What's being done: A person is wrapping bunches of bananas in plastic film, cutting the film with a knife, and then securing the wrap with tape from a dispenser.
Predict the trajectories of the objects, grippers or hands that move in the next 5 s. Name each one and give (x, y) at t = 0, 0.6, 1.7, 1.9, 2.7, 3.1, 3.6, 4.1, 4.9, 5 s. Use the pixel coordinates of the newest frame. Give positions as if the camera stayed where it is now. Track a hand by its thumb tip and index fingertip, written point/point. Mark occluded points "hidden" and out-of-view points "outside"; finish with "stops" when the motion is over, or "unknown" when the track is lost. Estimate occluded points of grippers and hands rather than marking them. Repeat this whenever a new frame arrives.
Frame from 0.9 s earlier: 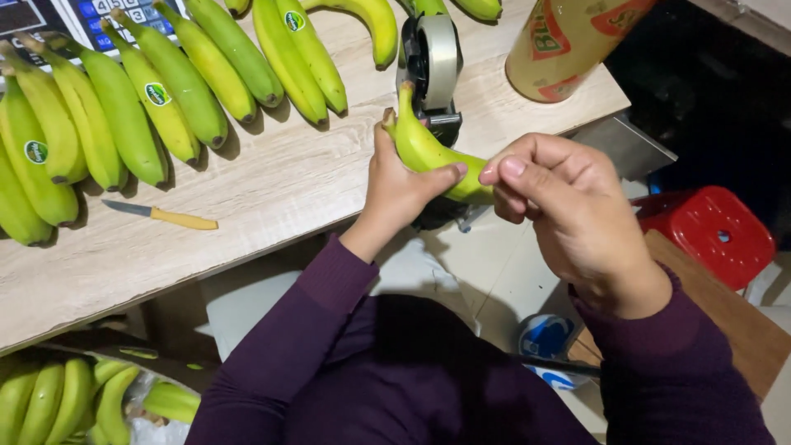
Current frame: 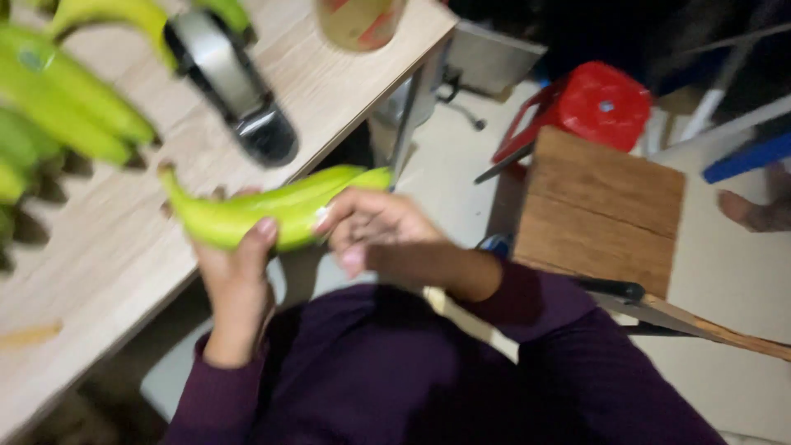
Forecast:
pair of green bananas with sticker: (278, 213) (298, 199) (284, 171) (287, 172) (306, 168) (303, 168) (304, 173) (298, 172) (290, 184) (289, 186)
black tape dispenser with clear tape: (230, 84) (230, 84) (230, 84) (230, 84) (230, 84) (230, 84) (230, 84) (230, 84) (217, 95) (212, 95)
left hand: (275, 221)/(216, 193) (308, 235)/(220, 194) (300, 200)/(222, 174) (305, 203)/(223, 178) (322, 201)/(235, 173) (318, 195)/(231, 170) (311, 196)/(230, 177) (299, 197)/(217, 176) (287, 211)/(211, 185) (284, 213)/(209, 187)
right hand: (342, 260)/(319, 226) (368, 241)/(346, 213) (372, 215)/(369, 229) (376, 211)/(373, 228) (372, 213)/(367, 225) (346, 203)/(351, 214) (337, 178)/(346, 194) (317, 142)/(311, 124) (295, 150)/(282, 120) (287, 149)/(277, 121)

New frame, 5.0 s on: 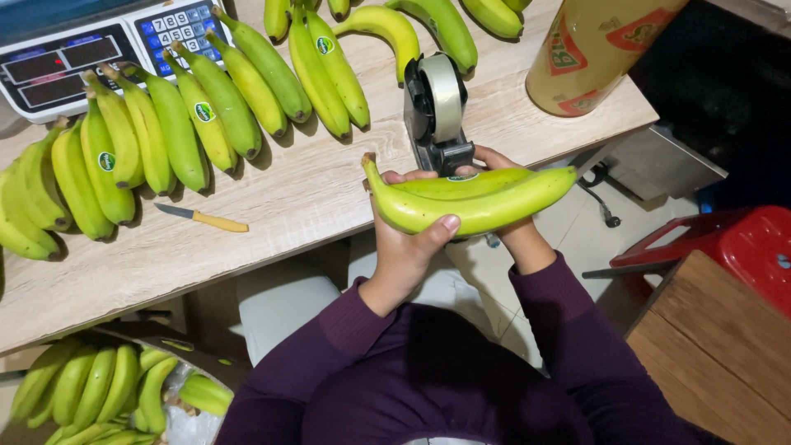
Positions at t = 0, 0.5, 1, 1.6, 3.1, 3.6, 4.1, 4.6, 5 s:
pair of green bananas with sticker: (467, 201) (486, 249) (463, 274) (456, 285) (443, 274) (438, 264) (433, 266) (449, 324) (458, 336)
black tape dispenser with clear tape: (436, 114) (433, 114) (434, 113) (426, 122) (439, 132) (444, 128) (439, 126) (458, 110) (454, 114)
left hand: (457, 220)/(403, 178) (468, 272)/(418, 209) (449, 302)/(400, 237) (444, 313)/(398, 250) (418, 301)/(369, 225) (404, 281)/(359, 204) (396, 292)/(351, 207) (417, 365)/(373, 264) (432, 366)/(392, 276)
right hand: (457, 173)/(459, 149) (444, 163)/(446, 146) (455, 165)/(463, 136) (451, 154)/(442, 168) (460, 184)/(434, 185) (451, 175)/(468, 159) (425, 172)/(436, 164) (458, 155)/(465, 147) (486, 130)/(459, 164)

